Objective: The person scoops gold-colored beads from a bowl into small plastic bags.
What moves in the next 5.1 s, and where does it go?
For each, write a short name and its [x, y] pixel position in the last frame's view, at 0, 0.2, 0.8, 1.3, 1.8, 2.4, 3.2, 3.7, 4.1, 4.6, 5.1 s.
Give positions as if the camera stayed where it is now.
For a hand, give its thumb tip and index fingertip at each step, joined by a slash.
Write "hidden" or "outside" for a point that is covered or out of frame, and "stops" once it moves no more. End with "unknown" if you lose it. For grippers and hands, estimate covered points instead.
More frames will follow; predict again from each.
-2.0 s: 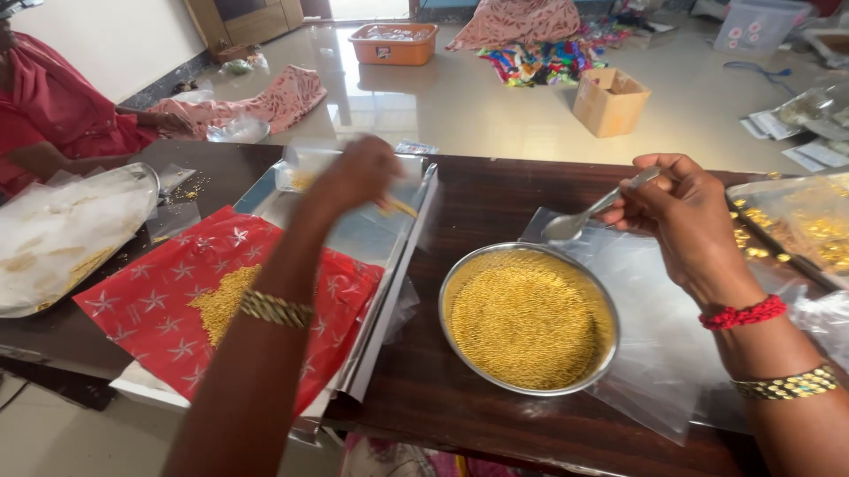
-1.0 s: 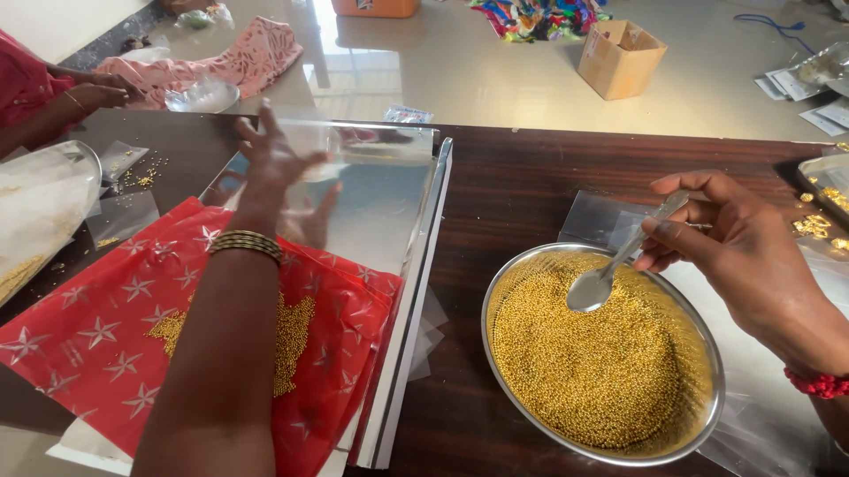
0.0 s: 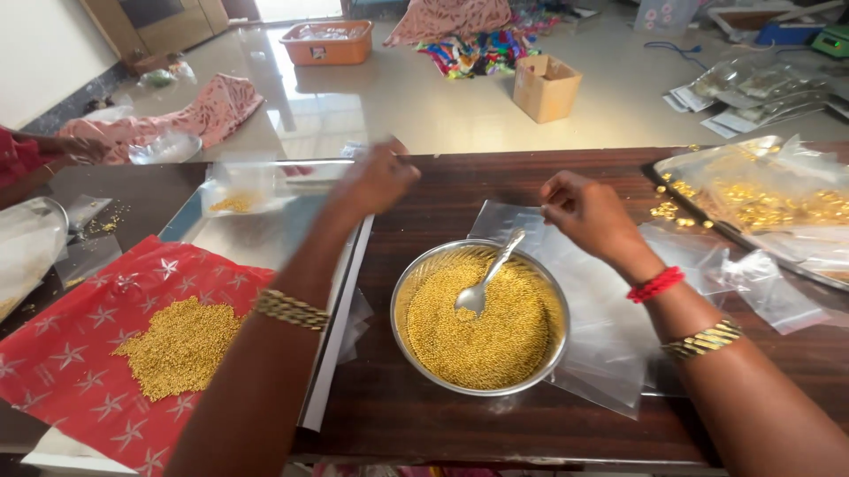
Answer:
metal spoon: [488, 276] [488, 276] [488, 276] [488, 276] [488, 276] [488, 276] [488, 276] [493, 275] [486, 275] [453, 302] [471, 265]
small clear plastic bag: [507, 225] [507, 225] [506, 221] [526, 166] [494, 192] [486, 214] [481, 211] [461, 206] [452, 207] [448, 203] [436, 195]
left hand: [416, 172]/[400, 156] [473, 209]/[457, 211] [486, 226]/[465, 217] [502, 156]/[491, 132] [459, 162]/[443, 146] [477, 195]/[469, 181] [456, 214]/[469, 193] [432, 195]/[445, 186] [427, 195]/[438, 187] [419, 190]/[429, 181] [402, 183]/[412, 178]
right hand: [544, 210]/[546, 198] [546, 228]/[548, 205] [541, 243]/[536, 215] [556, 174]/[564, 151] [527, 197]/[536, 169] [496, 234]/[505, 219] [497, 217]/[495, 201] [513, 258]/[497, 236] [519, 256]/[503, 249] [473, 291]/[458, 284] [485, 244]/[487, 219]

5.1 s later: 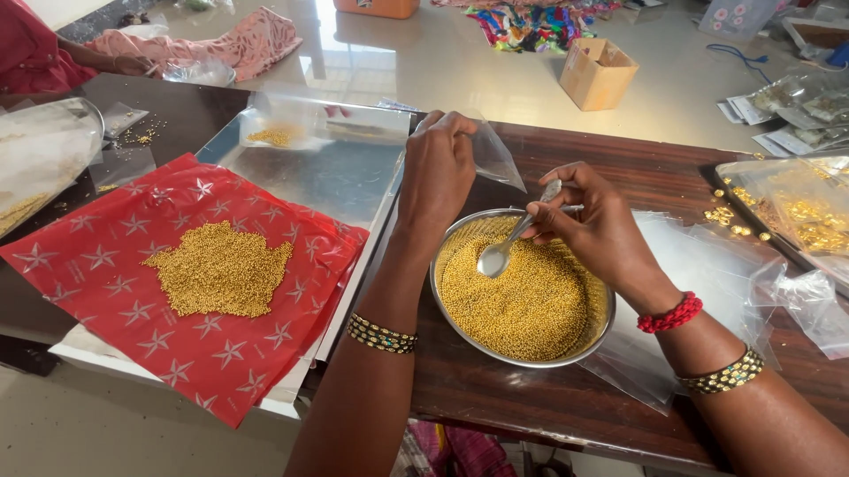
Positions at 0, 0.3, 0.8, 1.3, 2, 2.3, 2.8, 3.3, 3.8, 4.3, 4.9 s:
metal spoon: [517, 231] [509, 242] [512, 244] [529, 230] [535, 227] [545, 221] [564, 206] [582, 187] [589, 183] stops
small clear plastic bag: [494, 152] [496, 152] [494, 150] [492, 150] [493, 149] [496, 148] [494, 253] [507, 269] [515, 270] [512, 262] [506, 258]
left hand: [461, 133]/[472, 131] [462, 133]/[471, 131] [461, 131]/[468, 128] [458, 133]/[465, 129] [458, 133]/[467, 127] [455, 124]/[470, 122] [489, 206]/[501, 219] [498, 228]/[502, 236] [509, 225]/[499, 232] [497, 214]/[497, 223] [491, 211]/[499, 215]
right hand: [537, 210]/[543, 186] [529, 217]/[532, 197] [536, 216]/[535, 202] [561, 196]/[559, 186] [566, 195]/[562, 185] [575, 189]/[575, 179] [596, 178]/[598, 168] [619, 160]/[630, 149] [629, 152]/[640, 135] [634, 150]/[646, 131] [631, 154]/[640, 137]

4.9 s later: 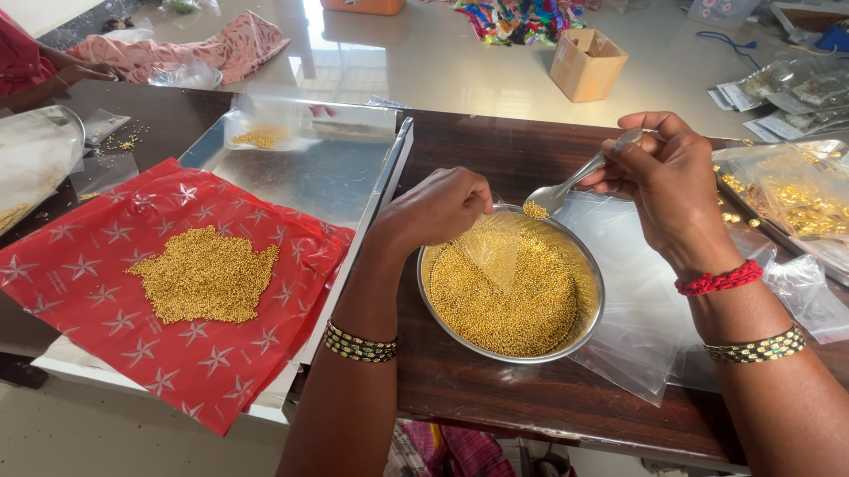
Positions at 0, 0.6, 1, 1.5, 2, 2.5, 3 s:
small clear plastic bag: [494, 252] [511, 259] [515, 259] stops
left hand: [477, 205]/[485, 209] [498, 212]/[484, 224] [505, 212]/[495, 223] stops

